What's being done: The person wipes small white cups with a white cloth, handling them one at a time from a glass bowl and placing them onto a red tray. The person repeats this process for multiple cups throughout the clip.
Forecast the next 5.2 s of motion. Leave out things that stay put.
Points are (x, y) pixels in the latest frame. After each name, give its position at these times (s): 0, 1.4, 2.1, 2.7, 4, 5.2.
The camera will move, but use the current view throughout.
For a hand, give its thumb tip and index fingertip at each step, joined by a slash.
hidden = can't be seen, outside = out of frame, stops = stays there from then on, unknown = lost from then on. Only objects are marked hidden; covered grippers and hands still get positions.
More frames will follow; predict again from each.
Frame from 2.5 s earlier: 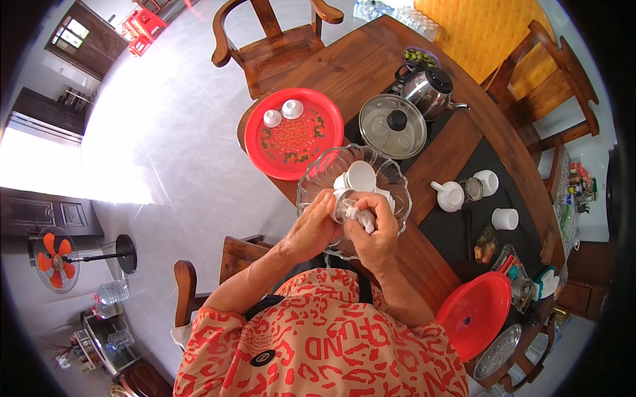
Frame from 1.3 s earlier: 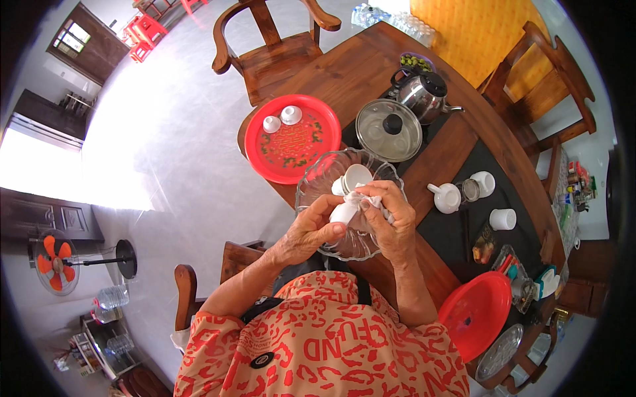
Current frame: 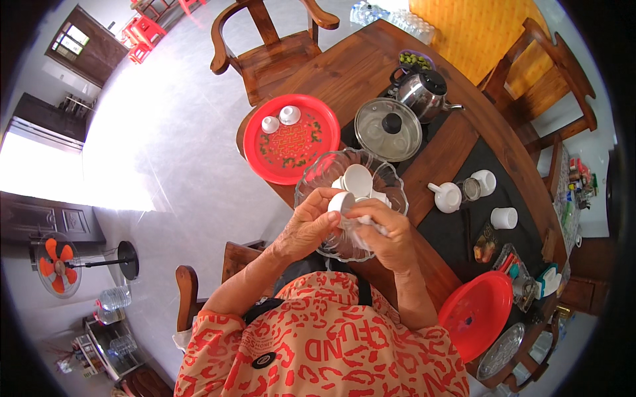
white cloth: (362, 222) (345, 221) (340, 191) (337, 184) (404, 217) (396, 228)
small white cup: (341, 204) (329, 183) (290, 153) (270, 125) stops
small white cup: hidden hidden (332, 209) (332, 209) (337, 210) (355, 209)
left hand: (336, 210)/(342, 192) (332, 195)/(328, 167) (300, 159)/(284, 149) (279, 134)/(265, 120) (326, 227)/(326, 225) (342, 232)/(353, 218)
right hand: (357, 230)/(351, 215) (347, 202)/(335, 203) (342, 190)/(342, 179) (338, 182)/(340, 173) (407, 212)/(409, 205) (399, 220)/(399, 213)

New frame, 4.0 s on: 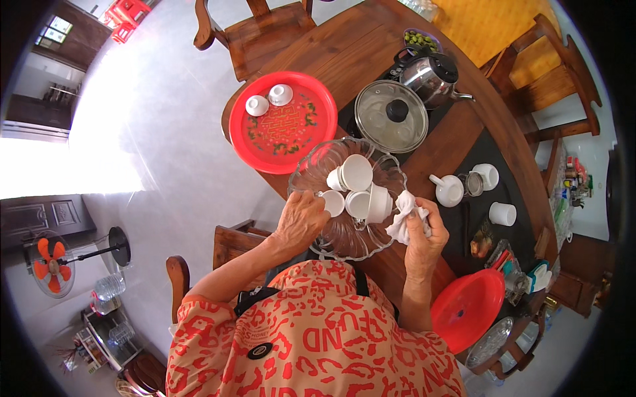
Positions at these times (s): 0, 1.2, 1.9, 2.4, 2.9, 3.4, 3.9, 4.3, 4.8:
white cloth: (405, 217) (396, 228) (391, 226) (398, 204) (402, 195) (391, 210) (384, 218) (365, 212) (362, 234)
small white cup: (332, 203) (353, 208) (373, 203) (381, 185) (379, 180) (370, 192) (360, 204) (350, 208) (347, 215)
left hand: (321, 221)/(321, 219) (338, 231)/(352, 219) (364, 230)/(370, 212) (349, 206)/(362, 173) (348, 191)/(361, 171) (353, 200)/(368, 182) (349, 223)/(361, 179) (341, 219)/(356, 184) (340, 234)/(356, 200)
right hand: (410, 213)/(412, 204) (400, 220)/(400, 211) (392, 206)/(384, 194) (390, 192)/(400, 177) (390, 190)/(400, 170) (387, 194)/(389, 182) (385, 202)/(382, 190) (365, 222)/(361, 198) (353, 239)/(350, 219)

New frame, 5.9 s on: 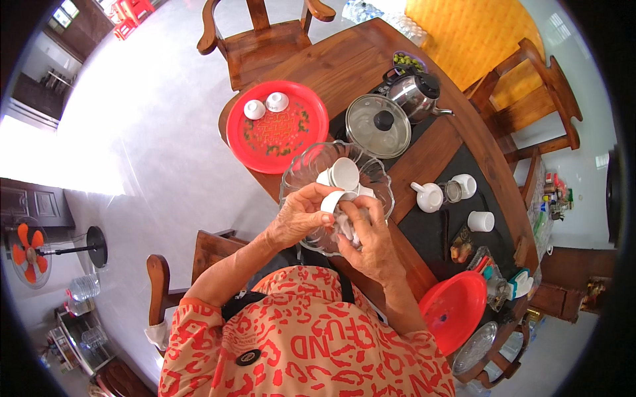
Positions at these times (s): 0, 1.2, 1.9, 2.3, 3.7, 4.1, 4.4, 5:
white cloth: (347, 225) (363, 221) (373, 217) (386, 218) (362, 226) (368, 214) (344, 207) (361, 200)
small white cup: (336, 204) (351, 212) (352, 209) (335, 197) (338, 233) (342, 222) (333, 205) (340, 204)
left hand: (330, 219)/(340, 194) (345, 224)/(356, 207) (352, 222)/(355, 201) (332, 196)/(348, 190) (345, 213)/(351, 219) (343, 228)/(347, 216) (338, 217)/(340, 211) (338, 223)/(340, 213)
right hand: (342, 235)/(343, 208) (357, 220)/(366, 208) (364, 221)/(370, 209) (383, 222)/(394, 210) (355, 231)/(354, 215) (360, 211)/(357, 199) (342, 216)/(343, 198) (356, 201)/(358, 184)

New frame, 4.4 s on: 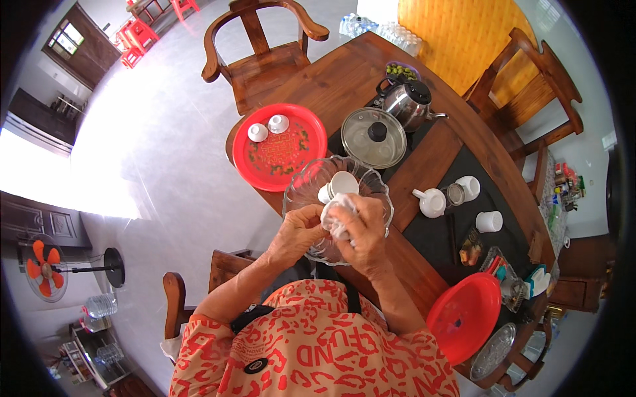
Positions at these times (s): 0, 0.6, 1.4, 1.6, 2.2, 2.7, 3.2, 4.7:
white cloth: (340, 216) (356, 209) (347, 215) (361, 214) (353, 208) (353, 210) (347, 213) (363, 208)
small white cup: (331, 215) (337, 214) (331, 199) (336, 208) (333, 201) (339, 209) (337, 211) (340, 206)
left hand: (336, 227)/(338, 221) (336, 232)/(338, 223) (321, 214)/(329, 210) (324, 217)/(331, 215) (328, 213)/(334, 212) (338, 223)/(343, 219) (337, 223)/(342, 220) (327, 217)/(336, 214)
right hand: (340, 225)/(337, 207) (351, 210)/(352, 194) (345, 224)/(349, 205) (353, 214)/(356, 196) (347, 219)/(351, 201) (349, 216)/(349, 201) (346, 221)/(342, 203) (359, 215)/(364, 195)

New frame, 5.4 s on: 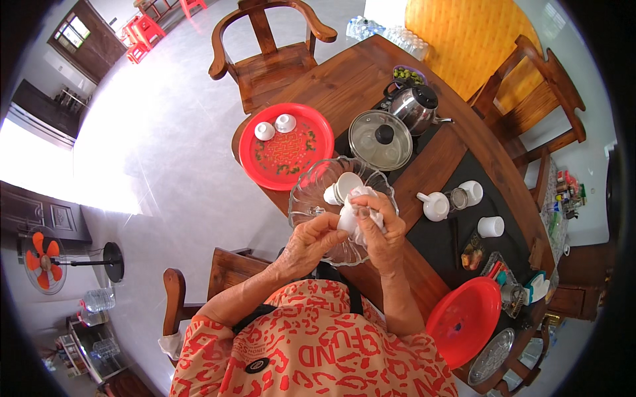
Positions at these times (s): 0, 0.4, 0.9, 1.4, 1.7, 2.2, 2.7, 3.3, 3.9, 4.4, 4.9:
white cloth: (364, 209) (352, 222) (363, 211) (370, 205) (346, 222) (369, 205) (356, 200) (361, 197) (361, 210) (350, 198) (343, 216)
small white cup: (349, 218) (342, 220) (343, 216) (347, 212) (336, 215) (341, 202) (334, 194) (337, 193) (337, 195) (330, 198) (322, 195)
left hand: (345, 234)/(348, 228) (344, 234)/(348, 228) (345, 230)/(349, 219) (347, 227)/(346, 218) (344, 227)/(343, 221) (329, 213)/(337, 207) (325, 205)/(332, 201) (323, 198)/(334, 193) (341, 207)/(340, 184) (318, 204)/(336, 186) (321, 205)/(328, 188)
right hand: (358, 214)/(357, 202) (353, 229)/(349, 215) (352, 223)/(353, 208) (364, 207)/(363, 192) (346, 226)/(342, 209) (360, 211)/(363, 193) (345, 207)/(348, 192) (357, 197)/(361, 181) (354, 203)/(353, 191) (345, 216)/(340, 194) (336, 216)/(334, 202)

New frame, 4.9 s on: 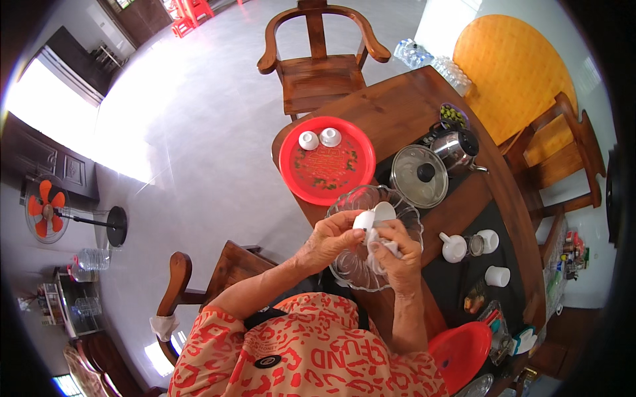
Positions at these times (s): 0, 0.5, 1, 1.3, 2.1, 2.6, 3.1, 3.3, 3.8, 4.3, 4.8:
white cloth: (379, 247) (368, 244) (363, 230) (371, 232) (386, 237) (417, 258) (413, 271) (409, 273) (365, 272) (392, 274) (381, 273)
small white cup: (364, 222) (343, 206) (332, 166) (345, 151) stops
small white cup: hidden hidden hidden hidden (378, 245) (378, 245) (379, 245) (380, 245) (377, 245) (370, 235) (380, 242)
left hand: (361, 232)/(368, 215) (345, 213)/(342, 198) (340, 176)/(326, 159) (352, 162)/(340, 147) (326, 176)/(324, 167) (341, 257)/(346, 250) (373, 246)/(361, 244) (374, 245)/(363, 245) (369, 240)/(360, 242) (358, 234)/(350, 236) (368, 241)/(360, 247)
right hand: (373, 245)/(374, 232) (362, 240)/(361, 231) (357, 227)/(359, 215) (367, 230)/(367, 221) (382, 236)/(384, 224) (426, 250)/(424, 241) (420, 261)/(420, 253) (409, 265)/(411, 257) (364, 274)/(370, 263) (399, 274)/(403, 260) (400, 243)/(393, 226)

